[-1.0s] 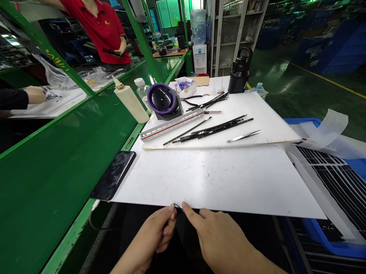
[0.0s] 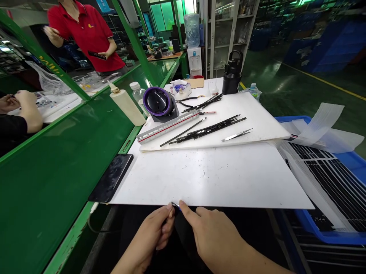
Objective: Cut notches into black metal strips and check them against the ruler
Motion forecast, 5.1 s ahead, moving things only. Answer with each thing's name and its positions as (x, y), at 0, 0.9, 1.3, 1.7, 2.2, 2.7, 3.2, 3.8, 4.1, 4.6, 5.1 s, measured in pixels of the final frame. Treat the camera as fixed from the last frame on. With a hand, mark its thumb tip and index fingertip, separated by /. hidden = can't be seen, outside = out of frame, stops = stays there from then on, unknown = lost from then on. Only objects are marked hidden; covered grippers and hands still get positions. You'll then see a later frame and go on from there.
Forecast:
blue-handled craft knife: (178, 207) (179, 206) (177, 207) (196, 218) (178, 206) (187, 202) (179, 206) (179, 205) (180, 205) (180, 205) (197, 213)
right hand: (201, 227)/(181, 202) (205, 230)/(183, 204) (202, 230)/(182, 203) (204, 230)/(183, 204) (202, 229)/(181, 203) (208, 222)/(190, 198) (200, 223)/(182, 201) (201, 223)/(182, 201) (203, 227)/(183, 201) (201, 225)/(183, 200) (202, 229)/(183, 201)

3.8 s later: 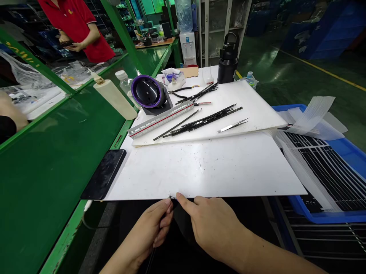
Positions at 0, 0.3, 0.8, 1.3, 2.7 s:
blue-handled craft knife: (175, 199) (175, 198) (176, 199) (193, 205) (177, 199)

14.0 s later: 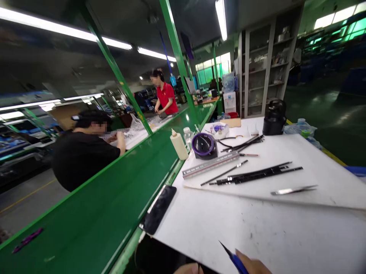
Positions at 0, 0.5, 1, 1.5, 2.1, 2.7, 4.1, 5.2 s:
blue-handled craft knife: hidden (220, 263) (222, 272) (220, 269) (222, 271) outside (232, 266) (221, 267)

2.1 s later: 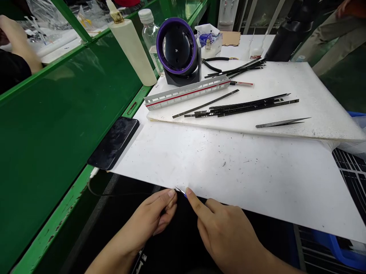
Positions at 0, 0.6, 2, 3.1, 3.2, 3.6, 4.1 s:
blue-handled craft knife: (185, 196) (199, 207) (196, 192) (184, 194) stops
thin black metal strip: (162, 212) (163, 212) (156, 221) (163, 214) stops
right hand: (202, 217)/(186, 192) (206, 221)/(186, 192) (215, 214)/(197, 187) (203, 215)/(186, 190) stops

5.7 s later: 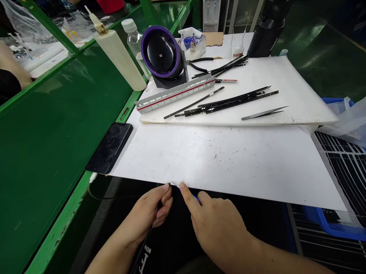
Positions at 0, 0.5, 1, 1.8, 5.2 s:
blue-handled craft knife: (196, 199) (194, 200) (192, 201) (189, 199) (237, 170)
thin black metal strip: (158, 209) (159, 210) (157, 213) (154, 213) (244, 144)
grey slotted ruler with red stripe: (176, 94) (176, 94) (176, 94) (176, 94) (210, 143)
left hand: (169, 184)/(164, 203) (171, 182)/(168, 201) (169, 182)/(166, 201) (167, 182)/(163, 201) (141, 185)/(147, 167)
right hand: (203, 212)/(182, 185) (202, 217)/(181, 184) (199, 216)/(180, 187) (198, 216)/(177, 186) (353, 111)/(356, 107)

